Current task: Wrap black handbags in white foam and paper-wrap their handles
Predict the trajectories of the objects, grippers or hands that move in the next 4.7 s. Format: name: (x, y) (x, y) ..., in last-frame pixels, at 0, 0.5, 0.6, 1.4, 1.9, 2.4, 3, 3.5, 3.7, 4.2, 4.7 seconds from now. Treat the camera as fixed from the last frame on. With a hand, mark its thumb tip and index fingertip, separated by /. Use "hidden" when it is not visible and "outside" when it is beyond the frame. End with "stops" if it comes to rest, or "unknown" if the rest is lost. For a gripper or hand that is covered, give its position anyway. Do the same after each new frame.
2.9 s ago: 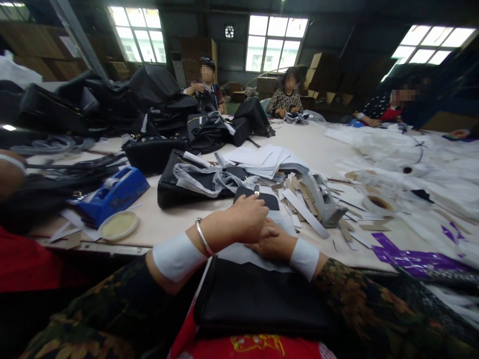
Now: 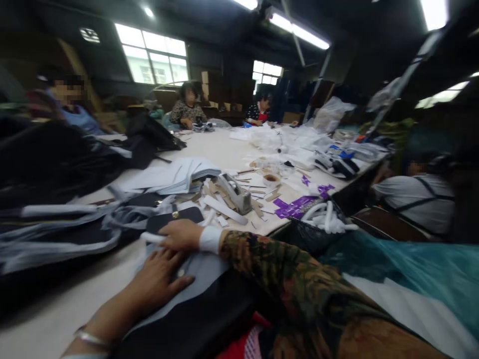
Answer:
black handbag with gold clasp flap: (187, 294) (187, 294) (187, 294) (187, 294) (187, 294) (187, 294) (187, 294) (184, 312) (182, 315) (167, 330) (159, 344)
rolled white foam strip: (156, 238) (175, 227) (158, 228) (173, 240) (177, 238) (174, 242) (175, 245) hidden hidden hidden hidden
left hand: (192, 277)/(193, 249) (191, 287)/(192, 248) (191, 288)/(192, 249) (191, 287)/(191, 252) (192, 285)/(191, 249) (191, 286)/(191, 251) (183, 277)/(179, 249) (183, 281)/(179, 252) (183, 281)/(179, 250) (172, 299)/(176, 267) (135, 318)/(124, 309)
right hand: (156, 248)/(164, 242) (191, 227)/(182, 220) (176, 227)/(172, 221) (196, 231)/(188, 231) (205, 231)/(198, 231) (194, 228)/(191, 227) (183, 255)/(188, 252) (174, 226)/(179, 218) (171, 218)/(179, 212) (176, 278)/(178, 277) (173, 279)/(185, 283)

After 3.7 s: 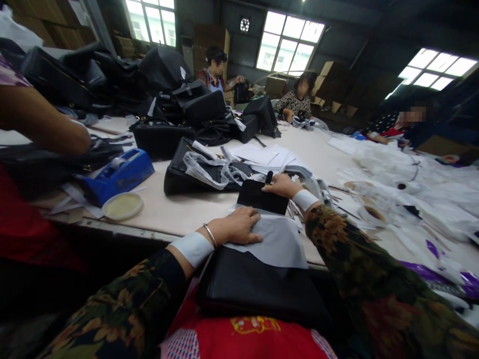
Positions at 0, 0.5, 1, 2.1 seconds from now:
black handbag with gold clasp flap: (261, 265) (257, 266) (252, 270) (247, 270)
left hand: (262, 242)/(263, 218) (252, 248)/(260, 228) (229, 240)/(218, 229) (228, 246)/(225, 246)
right hand: (263, 189)/(269, 189) (262, 237)/(260, 236) (259, 235)/(263, 244) (257, 245)/(254, 246)

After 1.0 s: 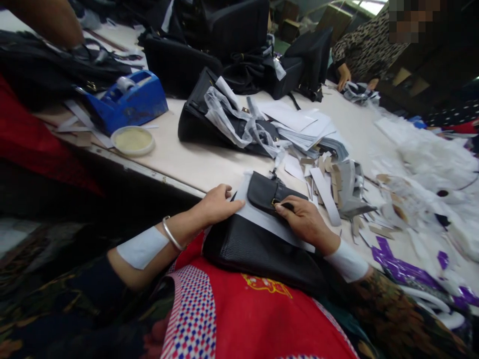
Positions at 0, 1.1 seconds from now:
left hand: (243, 202)/(231, 189) (241, 208)/(235, 207)
right hand: (276, 206)/(277, 215) (271, 215)/(266, 214)

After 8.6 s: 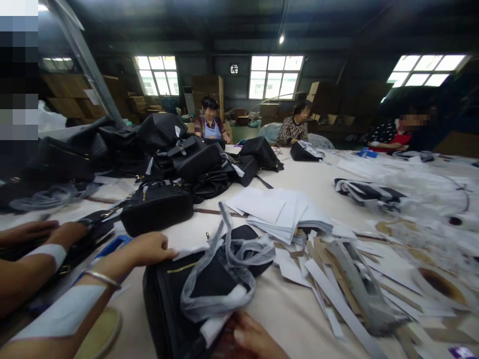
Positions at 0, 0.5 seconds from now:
black handbag with wrapped straps: (202, 289) outside
right hand: (241, 342)/(221, 307) outside

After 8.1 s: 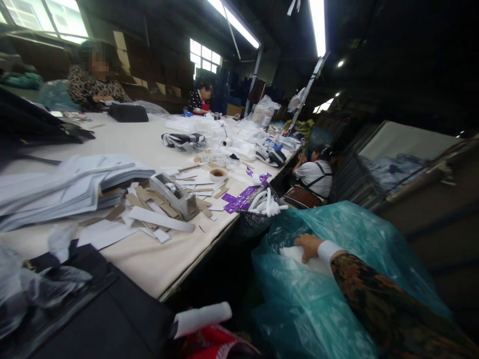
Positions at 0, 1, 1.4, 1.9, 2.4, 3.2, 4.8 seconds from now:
black handbag with wrapped straps: (86, 309) (86, 309) (86, 309) (86, 309) (86, 309) (86, 309) (59, 357)
white foam sheet: (303, 261) (172, 260) hidden outside outside outside outside
right hand: (308, 261)/(296, 248) (163, 172)/(178, 183) outside (106, 348)/(86, 325) outside outside unknown

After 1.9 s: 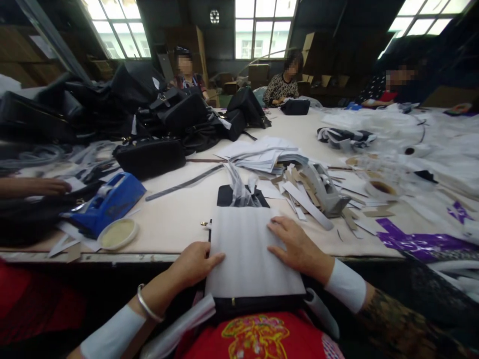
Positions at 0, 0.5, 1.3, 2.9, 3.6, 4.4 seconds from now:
black handbag with wrapped straps: (253, 264) (253, 264) (253, 264) (213, 241) (203, 290) (221, 298)
white foam sheet: (253, 251) (249, 256) (245, 251) (240, 242) stops
left hand: (225, 254)/(216, 264) (204, 277)/(197, 288) (214, 248)/(204, 260) (201, 170)/(208, 180) (230, 181)/(240, 201) (238, 156)/(261, 185)
right hand: (271, 247)/(266, 227) (241, 281)/(226, 256) (246, 245)/(235, 234) (203, 196)/(201, 192) (250, 110)/(220, 108) (259, 121)/(240, 105)

